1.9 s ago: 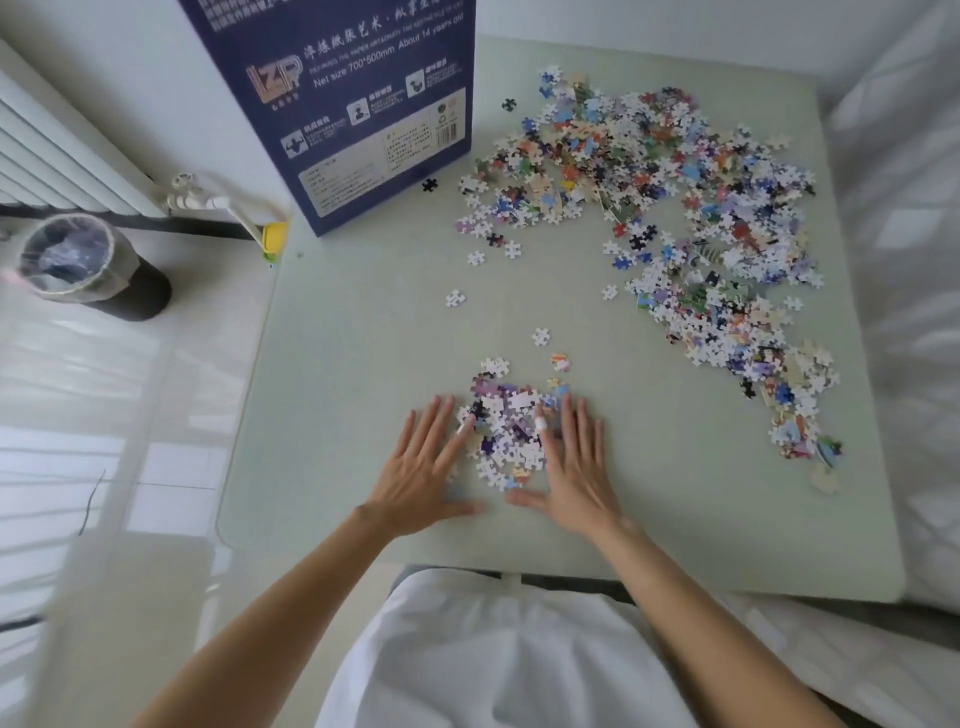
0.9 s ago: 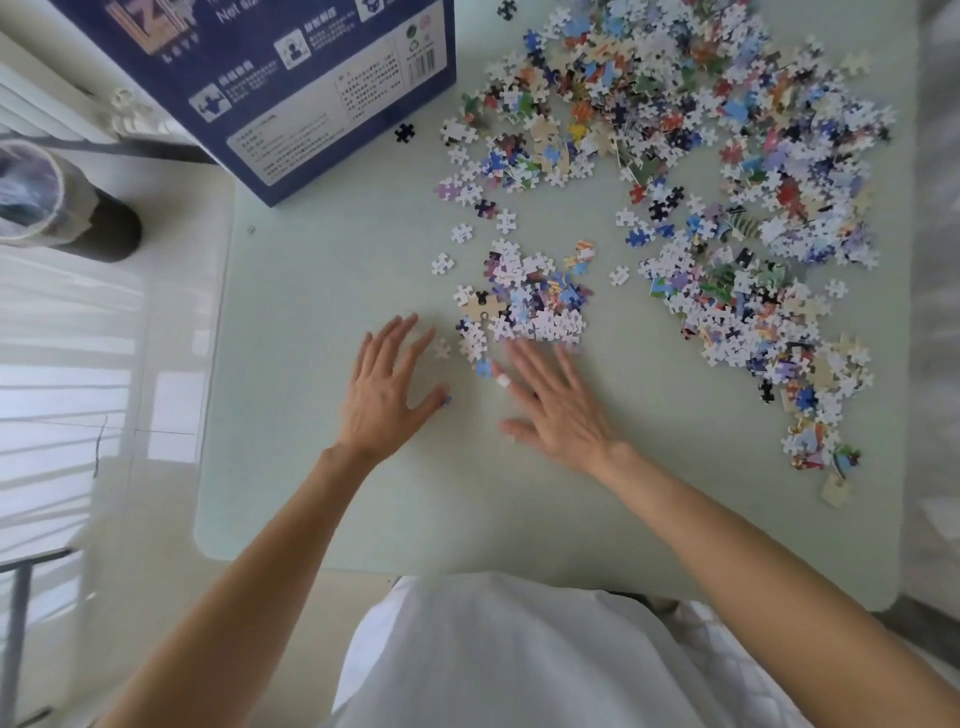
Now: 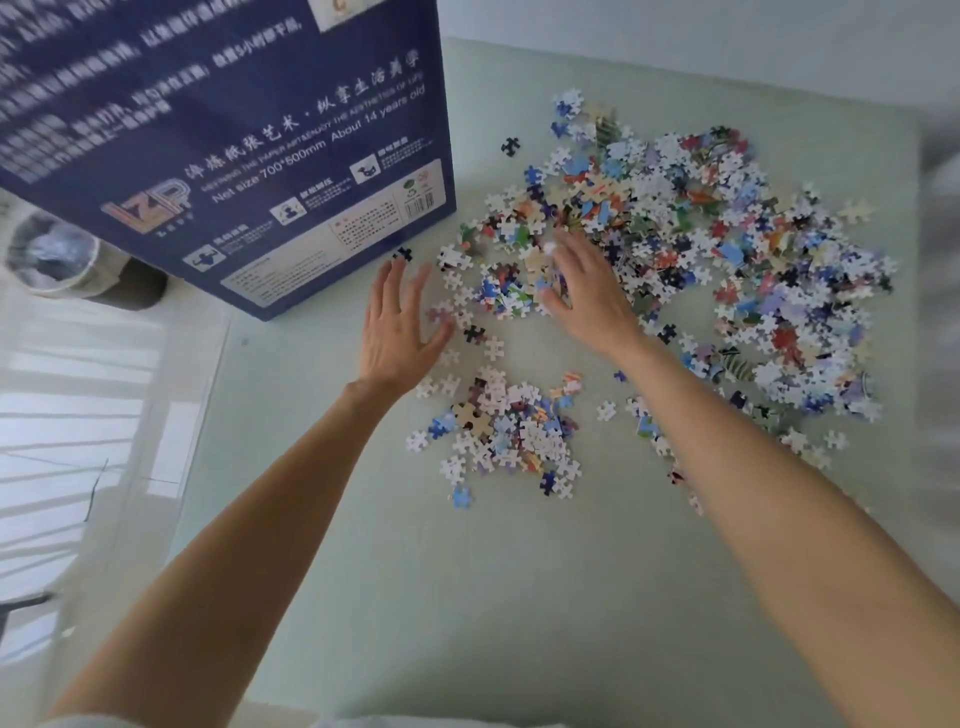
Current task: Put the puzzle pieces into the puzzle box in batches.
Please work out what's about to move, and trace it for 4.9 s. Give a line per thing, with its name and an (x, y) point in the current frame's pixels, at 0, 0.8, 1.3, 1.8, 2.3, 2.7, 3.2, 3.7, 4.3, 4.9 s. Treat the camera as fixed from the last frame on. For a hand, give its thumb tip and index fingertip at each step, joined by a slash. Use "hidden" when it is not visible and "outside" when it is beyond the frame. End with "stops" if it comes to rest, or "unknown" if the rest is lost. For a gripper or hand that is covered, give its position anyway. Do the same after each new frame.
handful of puzzle pieces: hidden hidden (486, 395) (491, 396) (496, 401) (490, 407) (472, 405) (430, 399) hidden outside
handful of puzzle pieces: (518, 255) (523, 364) (520, 395) (515, 400) (515, 402) (517, 409) (528, 410) (538, 414) outside hidden
left hand: (453, 313)/(425, 262) (443, 293)/(428, 260) (499, 446)/(470, 338) (500, 439)/(481, 344) (496, 448)/(490, 359) (493, 429)/(490, 384) (489, 415)/(485, 392) (443, 411)/(445, 386) unknown
right hand: (544, 284)/(549, 249) (519, 380)/(514, 358) (503, 451)/(540, 360) (499, 446)/(528, 371) (501, 432)/(527, 373) (504, 432)/(527, 390) (508, 417)/(523, 393) (522, 409)/(541, 405) (458, 58)/outside outside

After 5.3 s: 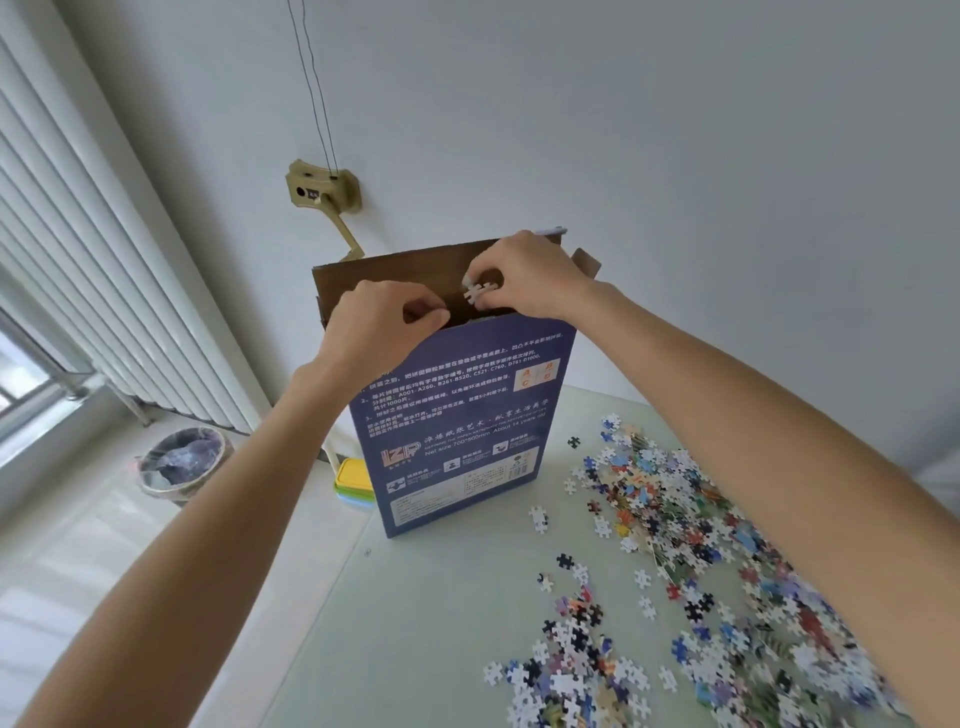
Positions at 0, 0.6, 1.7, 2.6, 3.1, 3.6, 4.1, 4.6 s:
handful of puzzle pieces: hidden (557, 692) (554, 701) (555, 717) (555, 723) (552, 713) (539, 684) (523, 386)
handful of puzzle pieces: hidden (584, 679) (578, 696) (569, 702) (577, 706) (595, 701) (634, 668) (628, 462)
left hand: (444, 308)/(446, 305) (500, 427)/(511, 418) outside/(560, 637) outside/(549, 666) outside/(551, 673) outside/(551, 709) (543, 697)/(538, 684) (516, 366)/(516, 343)
right hand: (472, 299)/(466, 286) (553, 409)/(548, 391) outside/(582, 664) outside/(574, 671) outside/(574, 691) (582, 713)/(588, 682) (614, 675)/(626, 653) (599, 468)/(598, 439)

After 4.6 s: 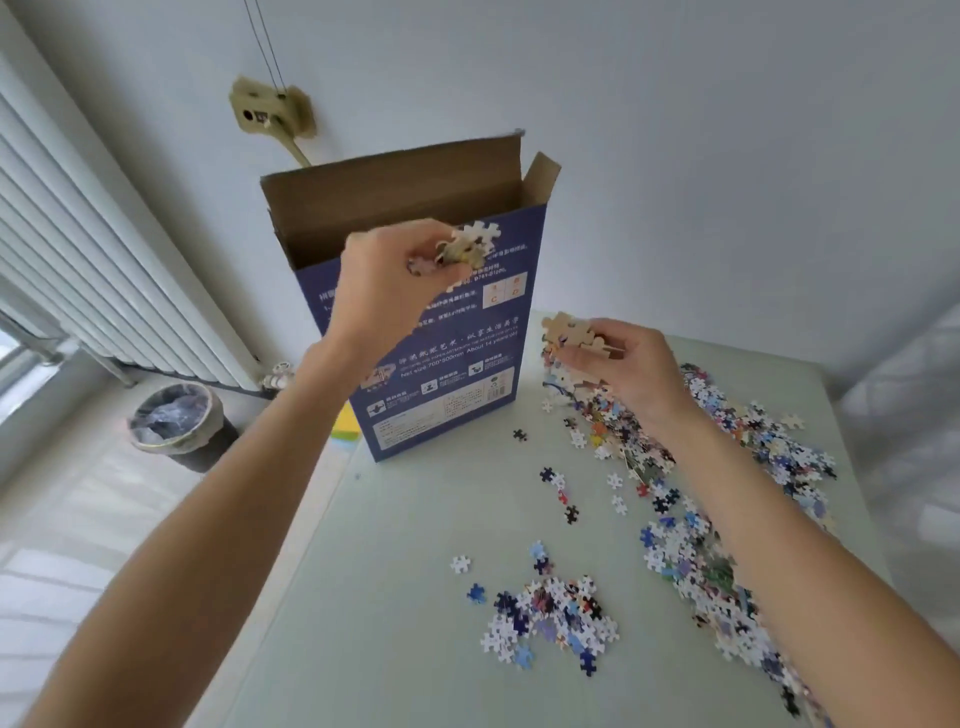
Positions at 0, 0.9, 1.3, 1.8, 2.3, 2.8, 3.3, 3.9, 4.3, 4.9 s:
handful of puzzle pieces: (459, 249) (379, 207) hidden hidden hidden hidden hidden hidden hidden hidden
handful of puzzle pieces: (578, 339) (430, 178) hidden hidden hidden hidden hidden hidden hidden hidden
handful of puzzle pieces: (550, 612) (550, 612) (550, 612) (550, 612) (550, 612) (534, 605) (527, 605) (511, 595) (507, 596) (512, 607)
left hand: (473, 263)/(471, 240) (408, 232)/(412, 225) (403, 216)/(405, 222) (478, 342)/(486, 332) (520, 447)/(519, 417) (499, 586)/(484, 536) (518, 653)/(500, 563) (501, 636)/(480, 547) (511, 637)/(496, 566) (506, 632)/(497, 586)
right hand: (561, 363)/(559, 337) (443, 204)/(424, 180) (420, 216)/(414, 204) (543, 363)/(535, 352) (543, 487)/(544, 458) (553, 619)/(553, 571) (560, 645)/(562, 596) (525, 632)/(525, 531) (509, 626)/(519, 565) (514, 631)/(521, 594)

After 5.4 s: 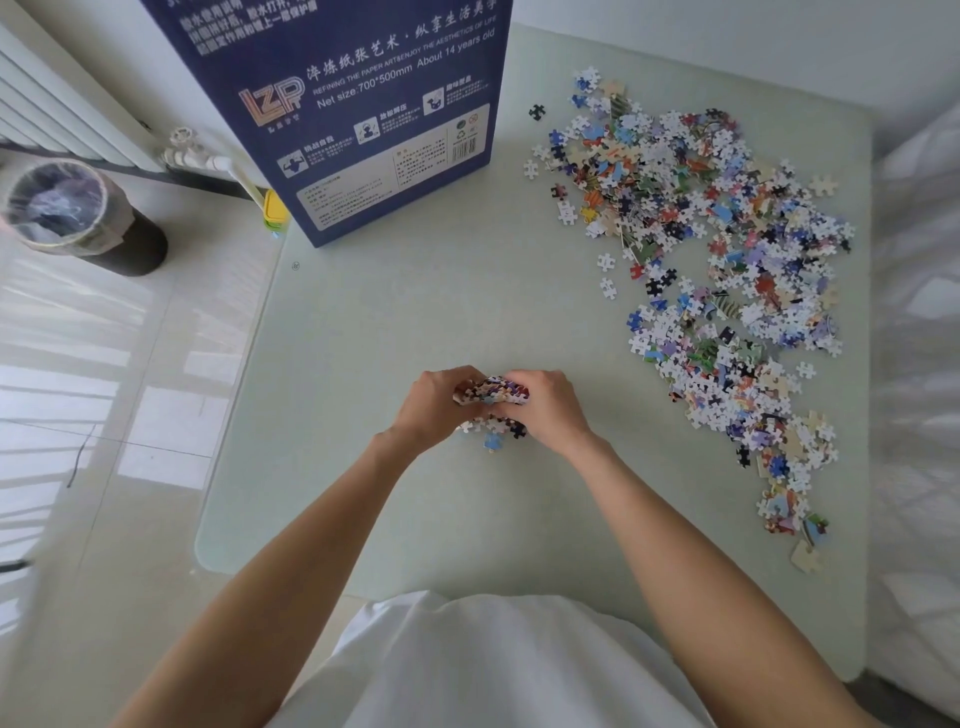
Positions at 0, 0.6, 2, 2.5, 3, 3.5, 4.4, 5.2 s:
handful of puzzle pieces: (490, 392) (500, 239) hidden hidden hidden hidden hidden hidden
handful of puzzle pieces: hidden hidden hidden hidden hidden hidden (573, 250) (536, 309)
handful of puzzle pieces: hidden hidden hidden hidden hidden hidden (610, 258) (594, 314)
left hand: (488, 409)/(484, 389) (484, 258)/(481, 244) outside outside (610, 178)/(612, 150) (592, 165)/(560, 109) (612, 203)/(608, 182) (561, 158)/(540, 115)
right hand: (491, 405)/(505, 400) (507, 260)/(514, 235) outside outside (730, 274)/(717, 248) (722, 159)/(740, 131) (631, 209)/(618, 188) (638, 139)/(655, 105)

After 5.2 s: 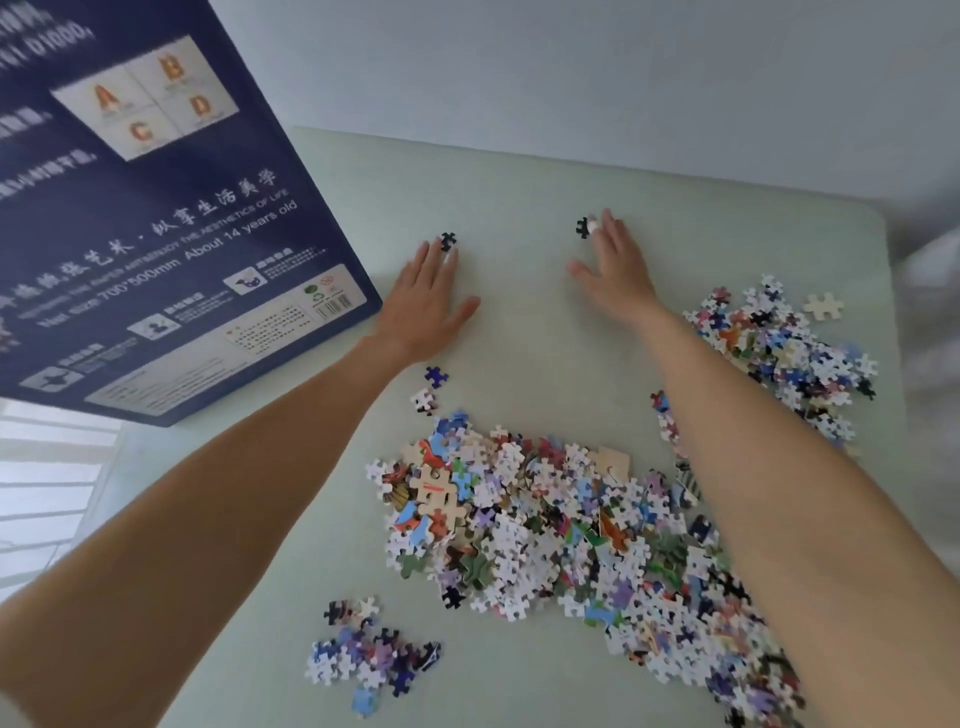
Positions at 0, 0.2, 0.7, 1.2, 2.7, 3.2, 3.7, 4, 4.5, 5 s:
handful of puzzle pieces: (447, 480) (447, 480) (441, 535) (435, 545) hidden outside outside hidden hidden hidden
handful of puzzle pieces: (525, 488) (525, 488) (481, 542) (475, 546) outside outside outside outside hidden hidden
left hand: (472, 295)/(448, 245) (466, 336)/(456, 288) (450, 564)/(442, 487) (433, 604)/(425, 528) unknown
right hand: (571, 262)/(592, 220) (532, 298)/(533, 260) (467, 593)/(473, 503) (451, 608)/(473, 532) unknown

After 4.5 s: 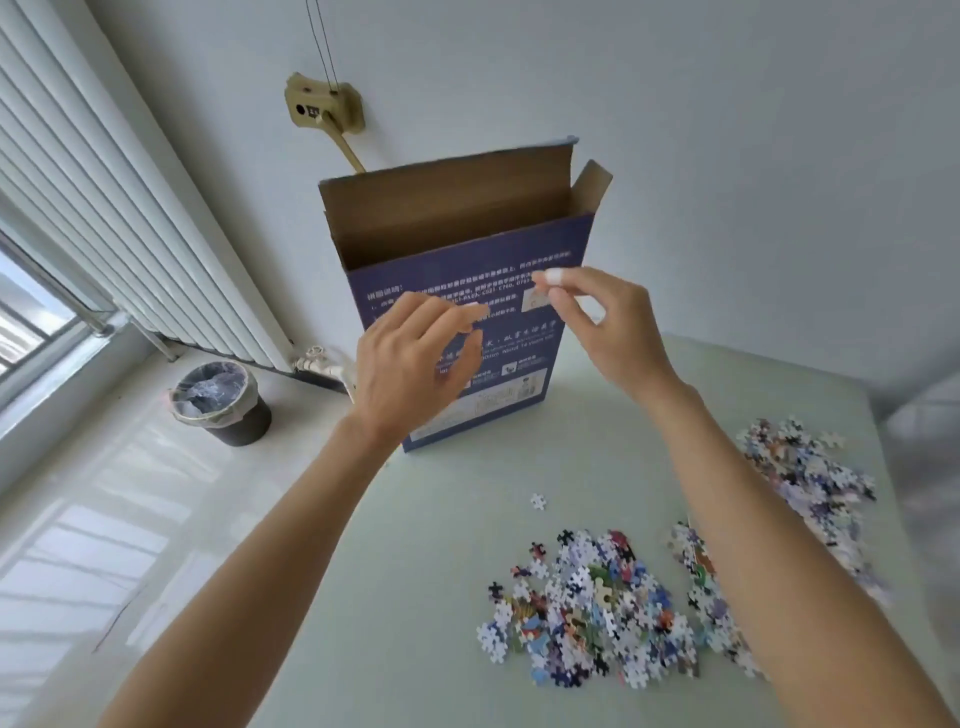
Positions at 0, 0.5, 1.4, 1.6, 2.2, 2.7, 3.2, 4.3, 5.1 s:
handful of puzzle pieces: (543, 618) (543, 618) (536, 617) (534, 617) (528, 609) (518, 568) (462, 204) hidden hidden
handful of puzzle pieces: (607, 603) (607, 603) (579, 612) (580, 606) (576, 603) (615, 576) (611, 262) (468, 199) hidden
left hand: (475, 322)/(476, 311) (552, 644)/(522, 551) (541, 645)/(519, 581) (540, 646)/(523, 590) (531, 624)/(523, 602) (526, 577)/(508, 581) (477, 215)/(464, 214) (441, 252)/(454, 239) (442, 242)/(452, 241)
right hand: (550, 293)/(540, 274) (586, 648)/(622, 556) (560, 630)/(582, 594) (561, 623)/(583, 590) (560, 604)/(579, 592) (592, 572)/(602, 548) (589, 268)/(594, 248) (447, 228)/(464, 216) (503, 203)/(489, 210)

